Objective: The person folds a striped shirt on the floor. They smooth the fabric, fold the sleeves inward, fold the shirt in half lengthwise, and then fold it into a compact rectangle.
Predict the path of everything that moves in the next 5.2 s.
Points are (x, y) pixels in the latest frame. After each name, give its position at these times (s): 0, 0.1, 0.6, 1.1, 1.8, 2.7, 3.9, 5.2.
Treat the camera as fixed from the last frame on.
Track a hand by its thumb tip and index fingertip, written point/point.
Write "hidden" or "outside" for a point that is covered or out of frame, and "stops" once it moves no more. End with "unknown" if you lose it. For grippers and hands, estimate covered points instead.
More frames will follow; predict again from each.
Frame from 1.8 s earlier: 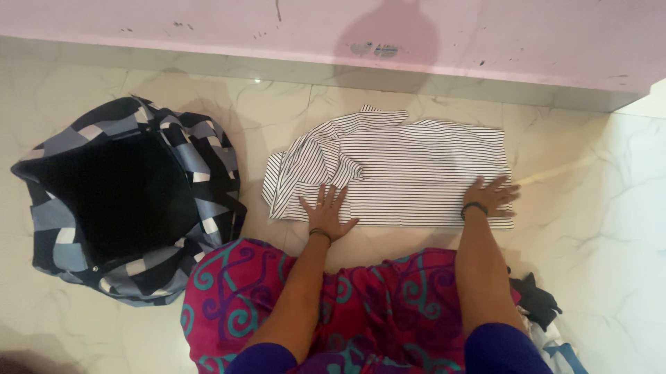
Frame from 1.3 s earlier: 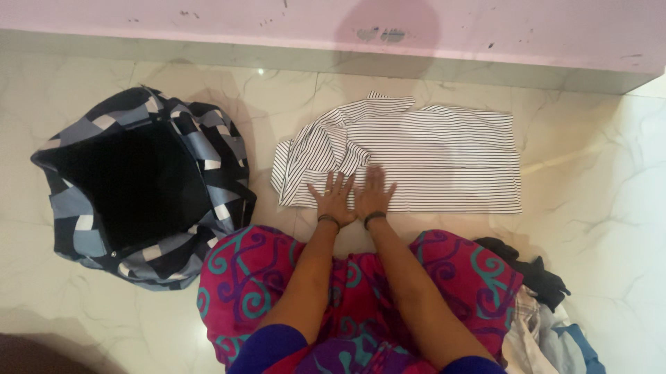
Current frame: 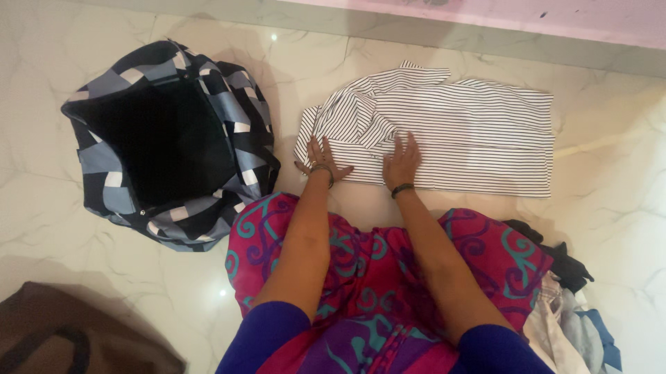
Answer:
left hand: (353, 172)/(323, 137) (354, 171)/(323, 138) (355, 171)/(324, 138) (354, 171)/(322, 139) (351, 172)/(323, 138) (353, 167)/(322, 135) (335, 138)/(304, 133) (334, 162)/(304, 148)
right hand: (384, 157)/(394, 138) (371, 161)/(373, 144) (405, 148)/(392, 135) (429, 145)/(425, 141) (407, 156)/(416, 152) (402, 147)/(422, 129) (391, 160)/(395, 154) (426, 160)/(438, 136)

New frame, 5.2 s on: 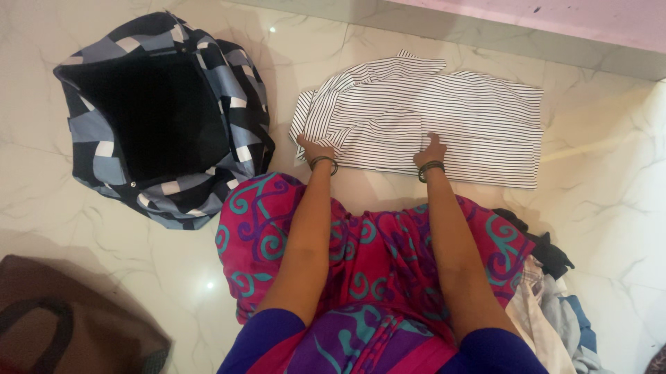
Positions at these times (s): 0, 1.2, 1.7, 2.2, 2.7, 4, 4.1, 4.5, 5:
white striped shirt: (420, 123) (420, 122) (422, 122) (417, 133) (419, 136) (415, 139) (414, 140) (409, 142) (409, 138)
left hand: (327, 151)/(298, 135) (352, 137)/(354, 127) (378, 163)/(347, 124) (369, 181)/(336, 134) (370, 176)/(343, 136) (357, 157)/(345, 146) (347, 150)/(337, 142) (342, 147)/(338, 138) (350, 158)/(340, 153)
right hand: (418, 153)/(431, 129) (390, 142)/(399, 116) (399, 138)/(416, 120) (394, 152)/(417, 135) (385, 165)/(404, 148) (384, 167)/(387, 161) (386, 157)/(388, 149) (376, 150)/(371, 144) (376, 150)/(382, 145)

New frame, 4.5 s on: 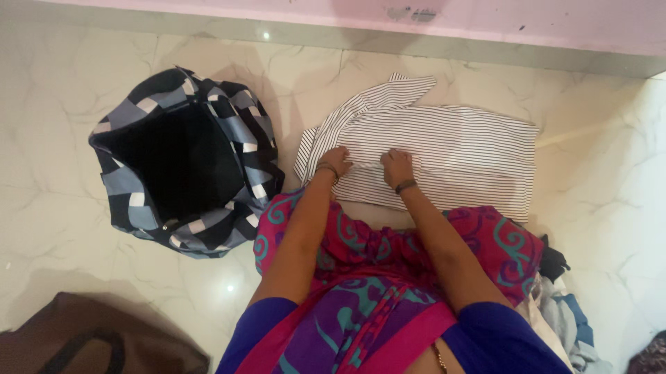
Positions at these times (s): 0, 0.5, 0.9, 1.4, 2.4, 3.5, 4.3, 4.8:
white striped shirt: (417, 155) (417, 151) (417, 152) (418, 150) (417, 155) (413, 167) (406, 173) (409, 174)
left hand: (353, 164)/(348, 154) (362, 175)/(351, 169) (341, 168)/(344, 162) (350, 182)/(348, 174) (353, 168)/(348, 145) (363, 157)/(345, 161) (331, 126)/(332, 130) (327, 128)/(325, 128)
right hand: (386, 165)/(381, 160) (386, 165)/(391, 160) (389, 158)/(395, 142) (362, 178)/(365, 156) (393, 121)/(400, 108) (381, 180)/(373, 175) (495, 170)/(498, 150) (498, 191)/(500, 177)

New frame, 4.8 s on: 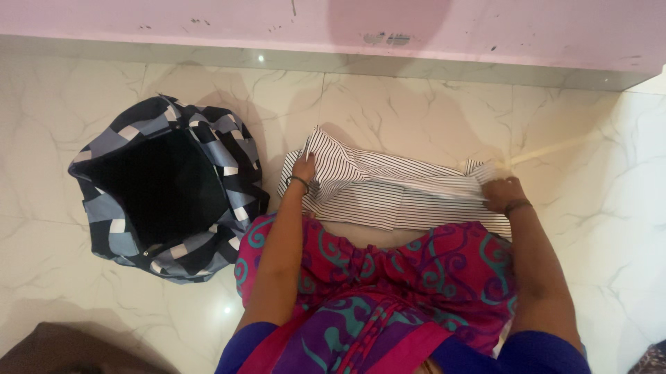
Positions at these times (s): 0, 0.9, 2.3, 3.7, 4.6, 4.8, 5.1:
white striped shirt: (394, 191) (395, 192) (402, 167) (395, 185) (379, 167) stops
left hand: (313, 149)/(311, 149) (327, 171)/(310, 170) (322, 98)/(325, 97) (320, 155)/(305, 167) (302, 131)/(282, 110) (298, 134)/(292, 114) (295, 133)/(300, 125)
right hand: (483, 204)/(484, 191) (500, 189)/(505, 176) (528, 124)/(528, 124) (505, 173)/(511, 165) (482, 162)/(480, 152) (486, 161)/(483, 147) (485, 152)/(489, 142)

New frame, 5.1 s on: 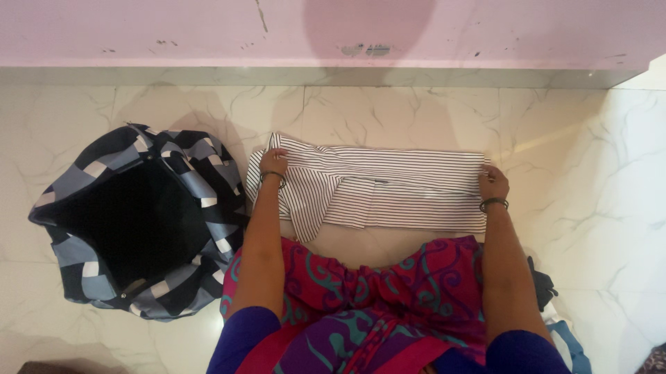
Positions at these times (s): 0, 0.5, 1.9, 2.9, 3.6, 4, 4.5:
white striped shirt: (369, 188) (368, 187) (370, 205) (367, 209) (368, 202) (368, 196) (363, 193)
left hand: (282, 159)/(287, 151) (281, 154)/(280, 132) (309, 218)/(300, 212) (315, 217)/(310, 216) (318, 206)/(316, 209) (320, 187)/(320, 188) (316, 192)/(314, 168)
right hand: (479, 171)/(482, 160) (476, 170)/(480, 150) (375, 227)/(376, 216) (361, 216)/(347, 206) (325, 220)/(322, 212) (369, 171)/(374, 167) (372, 176)/(365, 161)

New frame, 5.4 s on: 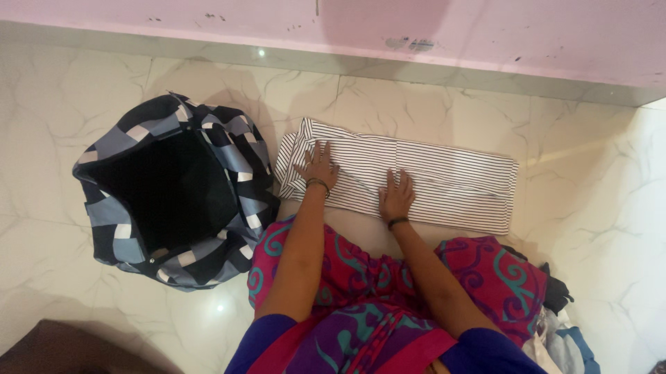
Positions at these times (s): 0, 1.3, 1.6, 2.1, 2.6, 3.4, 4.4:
left hand: (338, 168)/(328, 143) (370, 186)/(365, 162) stops
right hand: (380, 188)/(390, 169) (463, 168)/(479, 153) (427, 148)/(442, 129) (417, 157)/(425, 137) (452, 151)/(472, 138) (475, 172)/(492, 154) (419, 162)/(428, 142)

